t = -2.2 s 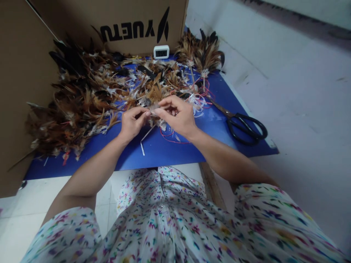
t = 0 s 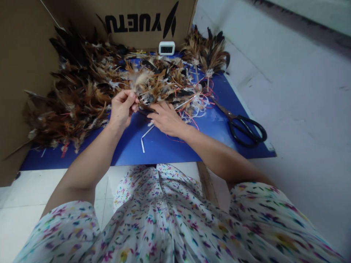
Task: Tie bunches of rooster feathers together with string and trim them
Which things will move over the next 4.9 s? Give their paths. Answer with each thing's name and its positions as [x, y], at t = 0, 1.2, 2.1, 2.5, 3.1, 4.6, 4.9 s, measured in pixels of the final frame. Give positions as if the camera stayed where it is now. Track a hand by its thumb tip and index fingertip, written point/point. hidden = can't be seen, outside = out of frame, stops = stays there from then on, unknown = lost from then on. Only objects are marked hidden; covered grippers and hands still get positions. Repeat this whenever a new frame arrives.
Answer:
small bunch of brown and white feathers: [140, 80] [150, 92] [154, 99] [159, 103] [159, 104] stops
left hand: [137, 89]/[134, 98] [150, 100]/[141, 105] [153, 105]/[146, 108] [155, 108]/[151, 111] [155, 109]/[150, 112] [153, 110]/[152, 111] [152, 110]/[152, 111]
right hand: [153, 120]/[147, 118] [164, 101]/[165, 99] [159, 111]/[159, 105] [154, 110]/[158, 114] [153, 110]/[155, 109] [157, 102]/[160, 106] [156, 103]/[160, 108]

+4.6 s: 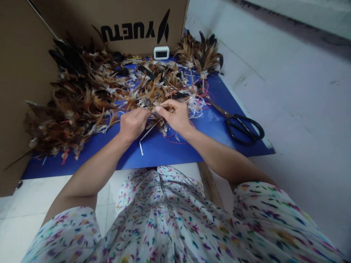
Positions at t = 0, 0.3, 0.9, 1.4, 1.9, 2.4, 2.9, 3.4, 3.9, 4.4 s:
small bunch of brown and white feathers: [155, 110] [154, 110] [154, 111] [155, 111] [156, 108] [156, 106] [142, 92] stops
left hand: [150, 114]/[150, 114] [149, 114]/[150, 114] [150, 114]/[150, 115] [150, 115]/[149, 117] [148, 111]/[147, 114] [149, 111]/[144, 113] [138, 101]/[133, 106] [137, 100]/[133, 107] [140, 101]/[133, 107] [141, 101]/[134, 107]
right hand: [153, 106]/[157, 110] [153, 107]/[157, 111] [152, 108]/[157, 113] [150, 109]/[158, 115] [161, 97]/[164, 105] [173, 85]/[173, 97] [175, 97]/[173, 98] [169, 109]/[162, 110] [172, 102]/[167, 100] [166, 101]/[166, 100]

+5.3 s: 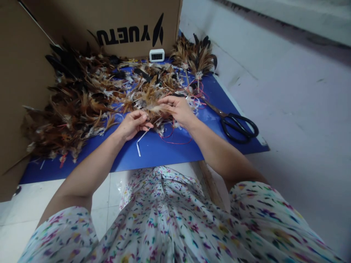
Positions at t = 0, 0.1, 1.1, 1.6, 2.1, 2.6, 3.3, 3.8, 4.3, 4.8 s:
small bunch of brown and white feathers: [155, 110] [156, 112] [152, 108] [151, 106] [152, 108] [145, 102] [144, 103] [148, 108] [152, 109] [154, 112]
left hand: [149, 118]/[145, 118] [151, 119]/[145, 120] [148, 114]/[144, 116] [148, 116]/[146, 118] [150, 116]/[147, 118] [141, 108]/[137, 111] [146, 110]/[141, 113] [147, 112]/[143, 115] [150, 115]/[145, 117] [150, 117]/[146, 119]
right hand: [156, 104]/[157, 104] [156, 107]/[156, 105] [151, 115]/[155, 117] [150, 111]/[154, 113] [150, 114]/[152, 115] [154, 113]/[154, 113] [160, 113]/[157, 110] [154, 114]/[155, 108] [149, 112]/[155, 115] [155, 111]/[155, 113]

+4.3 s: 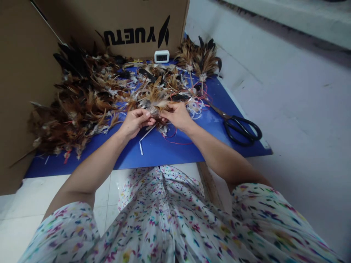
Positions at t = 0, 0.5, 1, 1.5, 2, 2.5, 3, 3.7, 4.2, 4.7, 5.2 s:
small bunch of brown and white feathers: [156, 108] [158, 111] [160, 112] [161, 114] [160, 113] [161, 114] [162, 117] [160, 119] [161, 119] [161, 118] [153, 102]
left hand: [154, 114]/[149, 116] [155, 116]/[150, 118] [155, 116]/[150, 119] [154, 116]/[150, 119] [150, 115]/[149, 117] [154, 115]/[151, 119] [156, 116]/[152, 121] [157, 116]/[151, 121] [156, 117]/[151, 122] [155, 116]/[152, 120] [146, 108]/[143, 113]
right hand: [154, 111]/[159, 115] [159, 111]/[159, 113] [160, 112]/[160, 112] [164, 105]/[167, 102] [160, 103]/[167, 99] [156, 112]/[160, 108] [157, 115]/[160, 112] [155, 117]/[157, 112] [155, 116]/[158, 113] [158, 113]/[158, 110] [164, 100]/[164, 103]

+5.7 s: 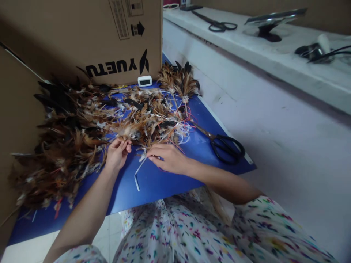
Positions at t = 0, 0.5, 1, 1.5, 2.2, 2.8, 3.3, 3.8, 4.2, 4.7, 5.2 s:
small bunch of brown and white feathers: [129, 132] [130, 133] [133, 133] [136, 134] [136, 132] [136, 133] [136, 133] [136, 133] [142, 141] [148, 149] [149, 149]
thin pale tying strip: hidden [152, 116] [149, 117] [161, 111] hidden hidden hidden hidden hidden hidden hidden
left hand: [128, 141]/[125, 143] [130, 142]/[126, 143] [131, 140]/[129, 144] [133, 140]/[132, 144] [130, 140]/[131, 143] [131, 142]/[130, 144] [130, 142]/[131, 144] [131, 141]/[131, 142] [136, 147]/[135, 147] [140, 149]/[139, 150] [142, 151]/[140, 153]
right hand: [150, 155]/[146, 158] [160, 114]/[159, 114] [160, 110]/[160, 111] [165, 105]/[167, 105] [155, 136]/[158, 135] [164, 126]/[162, 127] [164, 125]/[162, 125] [166, 122]/[164, 122] [159, 130]/[159, 129] [157, 139]/[157, 139] [152, 147]/[153, 145]

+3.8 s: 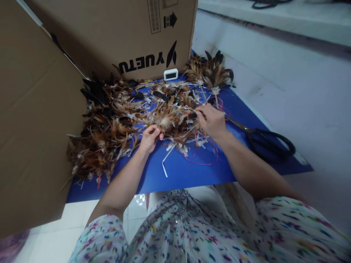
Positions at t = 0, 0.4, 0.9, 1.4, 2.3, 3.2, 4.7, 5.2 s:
small bunch of brown and white feathers: [166, 122] [171, 130] [176, 138] [177, 138] [180, 139] stops
left hand: [162, 129]/[159, 131] [166, 134]/[163, 136] [169, 137]/[167, 139] [173, 138]/[169, 141] [175, 139]/[171, 141] [176, 140]/[173, 142] stops
right hand: [197, 112]/[193, 113] [189, 120]/[188, 119] [187, 129]/[186, 129] [181, 137]/[181, 135] [179, 139]/[176, 137] [178, 140]/[178, 143] unknown

